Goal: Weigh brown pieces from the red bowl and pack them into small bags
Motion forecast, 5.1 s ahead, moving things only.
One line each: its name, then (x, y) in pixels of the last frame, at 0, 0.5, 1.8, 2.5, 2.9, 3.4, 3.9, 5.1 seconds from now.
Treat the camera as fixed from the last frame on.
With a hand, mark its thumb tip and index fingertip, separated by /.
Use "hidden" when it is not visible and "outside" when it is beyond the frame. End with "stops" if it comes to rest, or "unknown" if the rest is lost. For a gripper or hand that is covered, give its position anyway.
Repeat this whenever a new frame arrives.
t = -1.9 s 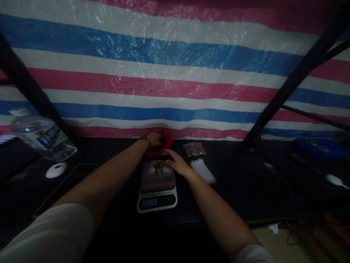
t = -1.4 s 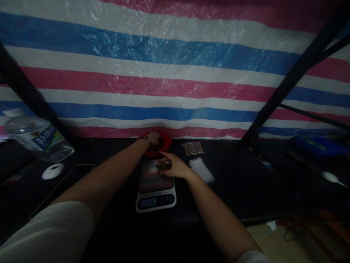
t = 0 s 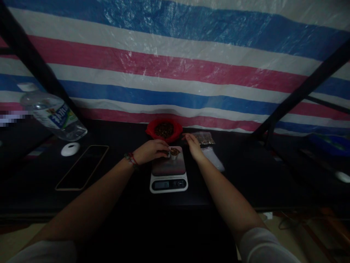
left hand: (168, 154)/(171, 152) (165, 157)/(168, 152) (165, 151)/(167, 150) (164, 148)/(167, 148) (162, 145)/(166, 145) (162, 144)/(165, 145) (169, 126)/(171, 126) (163, 142)/(166, 143)

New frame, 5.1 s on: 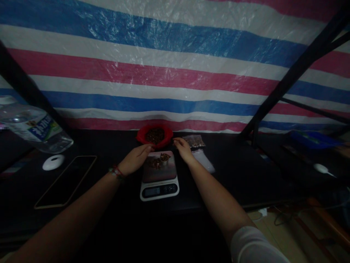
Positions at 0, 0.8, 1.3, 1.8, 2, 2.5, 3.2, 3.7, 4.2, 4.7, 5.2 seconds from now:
small clear zip bag: hidden (201, 162) (198, 164) (183, 153) (178, 149) (175, 144) (159, 148) (153, 141) (152, 153) (150, 150) (153, 152)
stack of empty zip bags: (204, 161) (204, 161) (197, 167) hidden hidden hidden hidden (181, 147) stops
left hand: (153, 148)/(157, 149) (146, 142)/(150, 146) (148, 147)/(151, 151) (148, 147)/(152, 151) (149, 147)/(152, 151) (149, 147)/(151, 151) (151, 151)/(155, 148) (152, 152)/(153, 151) (155, 156)/(154, 158) stops
right hand: (175, 141)/(173, 140) (192, 150)/(194, 149) (187, 156)/(190, 159) unknown

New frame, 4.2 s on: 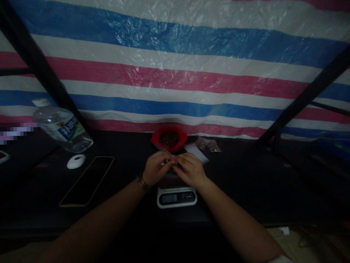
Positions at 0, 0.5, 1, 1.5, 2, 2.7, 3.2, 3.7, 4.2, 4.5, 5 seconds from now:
small clear zip bag: (172, 158) (169, 154) (173, 157) (170, 156) (173, 157) (171, 162) (167, 163) (167, 159) (171, 160) stops
left hand: (174, 161)/(173, 163) (175, 163)/(173, 164) (174, 161)/(172, 161) (173, 162)/(172, 166) (172, 163)/(170, 167) (173, 173)/(178, 160) (172, 171)/(176, 152) (174, 166)/(170, 150) (178, 169)/(174, 154) (178, 168)/(175, 155) (177, 166)/(174, 154)
right hand: (174, 166)/(170, 159) (176, 166)/(170, 160) (176, 163)/(172, 159) (177, 162)/(175, 163) (180, 161)/(176, 162) (172, 168)/(171, 160) (173, 168)/(170, 160) (183, 171)/(180, 157) (181, 163)/(179, 150) (178, 165)/(177, 156) (179, 163)/(176, 146)

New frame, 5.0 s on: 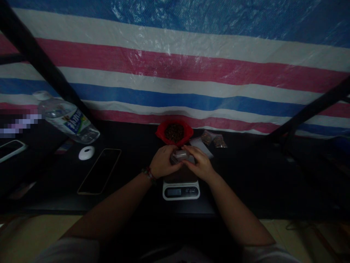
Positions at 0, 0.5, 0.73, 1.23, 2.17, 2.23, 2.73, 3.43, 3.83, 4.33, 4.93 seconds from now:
small clear cup: (185, 156) (194, 156) hidden hidden hidden hidden hidden hidden hidden hidden hidden
small clear zip bag: (176, 156) (177, 156) (176, 157) (178, 157) (159, 144) (159, 145) (158, 145) (161, 148) (166, 151) (163, 149) (166, 152)
left hand: (182, 163)/(179, 151) (179, 160)/(177, 146) (178, 160)/(178, 145) (180, 161)/(180, 148) (164, 145)/(161, 135) (164, 146)/(161, 136) (163, 146)/(161, 137) (167, 152)/(165, 139) (171, 154)/(169, 141) (169, 151)/(167, 139) (170, 153)/(170, 141)
right hand: (184, 161)/(183, 145) (194, 159)/(187, 150) (196, 155)/(190, 152) (185, 168)/(181, 153) (170, 186)/(167, 176) (163, 192)/(161, 180) (158, 185)/(156, 186) (168, 155)/(164, 154) (175, 153)/(171, 151) (171, 167)/(168, 165) (177, 164)/(174, 164)

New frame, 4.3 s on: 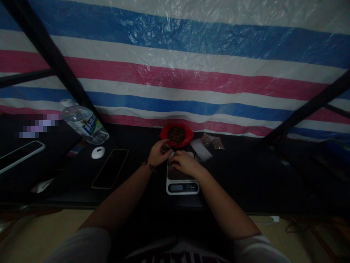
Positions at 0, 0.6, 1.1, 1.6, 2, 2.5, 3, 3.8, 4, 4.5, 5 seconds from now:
small clear zip bag: (166, 149) (169, 152) (168, 153) (169, 150) (166, 149) (168, 150) (168, 150) (171, 155) (172, 154) (175, 148) (178, 151)
left hand: (171, 151)/(170, 141) (173, 153)/(173, 143) (172, 157)/(174, 146) (172, 152)/(171, 143) (171, 150)/(170, 141) (172, 152)/(172, 142) (173, 153)/(173, 143) (175, 158)/(176, 147) (175, 157)/(174, 144) (175, 155)/(175, 143) (176, 153)/(177, 149)
right hand: (173, 166)/(170, 164) (179, 163)/(176, 163) (171, 154)/(166, 152) (173, 152)/(172, 153) (172, 166)/(170, 166) (179, 163)/(174, 164) (177, 161)/(175, 160) (173, 155)/(169, 155) (168, 156)/(167, 155) (181, 146)/(178, 146) (183, 146)/(182, 146)

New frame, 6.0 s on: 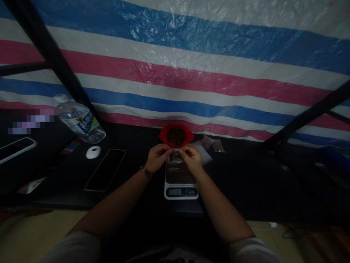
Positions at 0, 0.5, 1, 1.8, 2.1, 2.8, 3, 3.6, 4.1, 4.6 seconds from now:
small clear zip bag: (175, 156) (175, 159) (176, 157) (228, 143) (221, 150) (220, 151) (221, 151) (224, 148) (216, 145) (217, 148)
left hand: (172, 151)/(171, 152) (174, 155)/(173, 156) (172, 152)/(171, 154) (165, 144)/(166, 145) (165, 144)/(165, 145) (167, 145)/(167, 148) (167, 145)/(166, 148) (167, 145)/(167, 148) (165, 144)/(166, 148) (166, 146)/(166, 142)
right hand: (180, 151)/(181, 152) (176, 154)/(176, 156) (180, 151)/(175, 151) (233, 141)/(234, 138) (224, 147)/(226, 143) (225, 151)/(226, 152) (225, 150)/(225, 151) (228, 146)/(229, 146) (215, 152)/(216, 146) (201, 159)/(198, 151)

